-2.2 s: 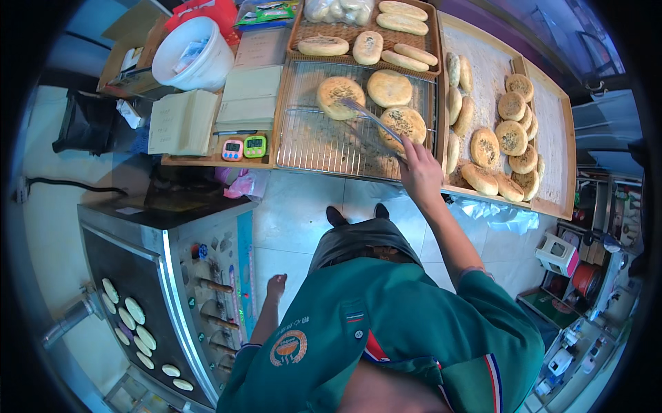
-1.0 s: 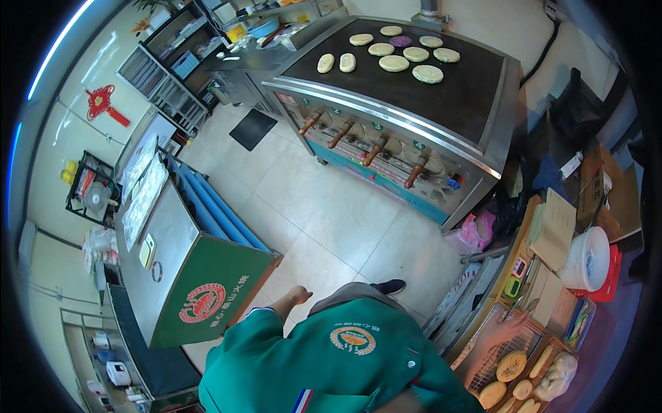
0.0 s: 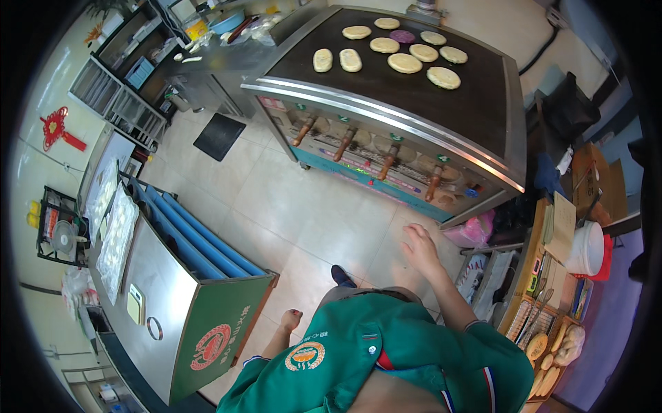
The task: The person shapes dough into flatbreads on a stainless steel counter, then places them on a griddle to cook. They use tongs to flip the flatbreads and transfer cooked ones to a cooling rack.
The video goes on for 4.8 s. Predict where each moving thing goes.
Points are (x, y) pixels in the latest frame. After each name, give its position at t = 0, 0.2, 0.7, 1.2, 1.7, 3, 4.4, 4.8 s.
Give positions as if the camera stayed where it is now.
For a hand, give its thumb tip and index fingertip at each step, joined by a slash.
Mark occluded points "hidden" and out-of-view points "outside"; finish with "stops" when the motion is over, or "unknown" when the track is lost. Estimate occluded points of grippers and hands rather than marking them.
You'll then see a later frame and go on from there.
large clear plastic oil bottle with yellow label: (195, 27) (195, 27) (195, 27) (195, 27) (195, 27) (194, 22) (187, 33) (180, 18)
left hand: (302, 312)/(299, 315) (279, 299)/(278, 302) (268, 282)/(269, 288) (252, 261)/(255, 266) (193, 218)/(196, 223) (191, 34)/(194, 29) (180, 51)/(186, 41) (174, 32)/(180, 21)
right hand: (402, 246)/(405, 230) (346, 235)/(344, 219) (292, 187)/(288, 178) (225, 158)/(219, 156) (186, 115)/(185, 112) (198, 33)/(206, 24) (187, 47)/(198, 35) (184, 29)/(194, 16)

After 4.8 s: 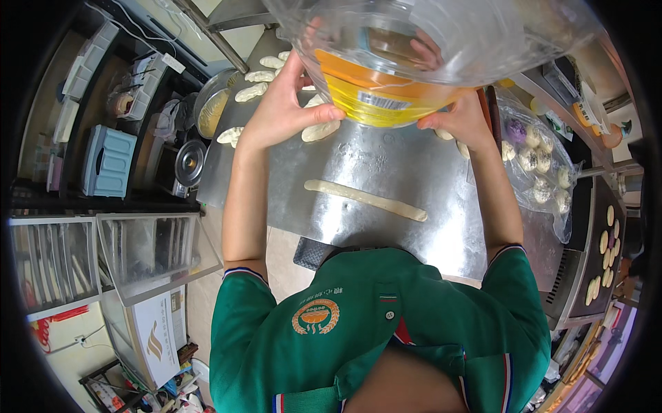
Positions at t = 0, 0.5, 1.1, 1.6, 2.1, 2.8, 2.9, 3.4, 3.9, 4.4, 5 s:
large clear plastic oil bottle with yellow label: (403, 54) (391, 98) (435, 135) (508, 82) (468, 85) (446, 84) (450, 68) (330, 103) (422, 67) (429, 105) (505, 152)
left hand: (341, 131)/(309, 36) (345, 170)/(322, 103) (352, 180)/(328, 114) (427, 141)/(395, 62) (419, 140)/(390, 58) (400, 124)/(374, 48) (399, 91)/(361, 11) (321, 123)/(279, 63) (389, 98)/(327, 1) (405, 160)/(385, 83) (443, 171)/(442, 93)
right hand: (414, 135)/(430, 55) (399, 170)/(412, 108) (427, 186)/(430, 148) (492, 156)/(497, 95) (461, 153)/(482, 93) (442, 133)/(453, 90) (441, 109)/(451, 67) (394, 130)/(415, 61) (439, 110)/(469, 43) (444, 174)/(471, 117) (495, 211)/(519, 167)

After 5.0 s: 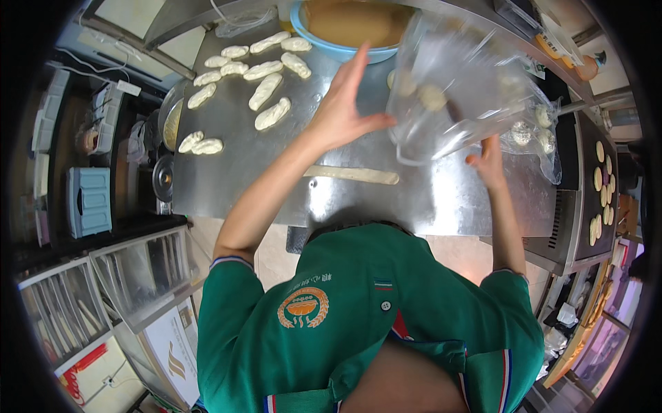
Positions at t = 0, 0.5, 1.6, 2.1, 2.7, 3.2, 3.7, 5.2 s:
large clear plastic oil bottle with yellow label: (455, 88) (535, 52) (470, 84) (440, 88) (545, 29) (466, 66) (445, 78) (201, 142)
yellow bottle cap: outside outside outside outside outside outside outside (333, 141)
left hand: (394, 125)/(371, 43) (476, 123)/(460, 1) (411, 134)/(385, 54) (425, 114)/(392, 54) (487, 89)/outside (422, 131)/(396, 30) (380, 109)/(371, 62) (200, 141)/(215, 119)
right hand: (466, 158)/(486, 108) (504, 142)/(514, 96) (479, 164)/(506, 107) (470, 118)/(470, 95) (538, 99)/(561, 57) (464, 137)/(486, 83) (457, 162)/(482, 99) (329, 127)/(342, 117)

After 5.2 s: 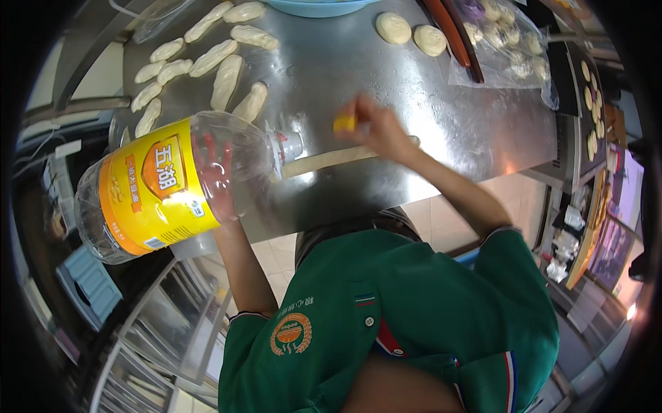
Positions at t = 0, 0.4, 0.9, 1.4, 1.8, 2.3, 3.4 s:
large clear plastic oil bottle with yellow label: (176, 186) (216, 117) (312, 111) (496, 180) (548, 196) (572, 240) (577, 274)
yellow bottle cap: (344, 124) (368, 150) (444, 186) (507, 246) (526, 260) (551, 282) (562, 300)
left hand: (174, 184)/(180, 149) (221, 107)/(245, 78) (321, 100)/(351, 79) (502, 180)/(510, 170) (549, 197)/(549, 199) (587, 196)/(579, 206) (591, 259)/(582, 260)
right hand: (339, 109)/(352, 93) (375, 148)/(367, 133) (440, 190)/(441, 165) (505, 247)/(504, 230) (528, 258)/(527, 248) (555, 281)/(555, 279) (566, 298)/(565, 298)

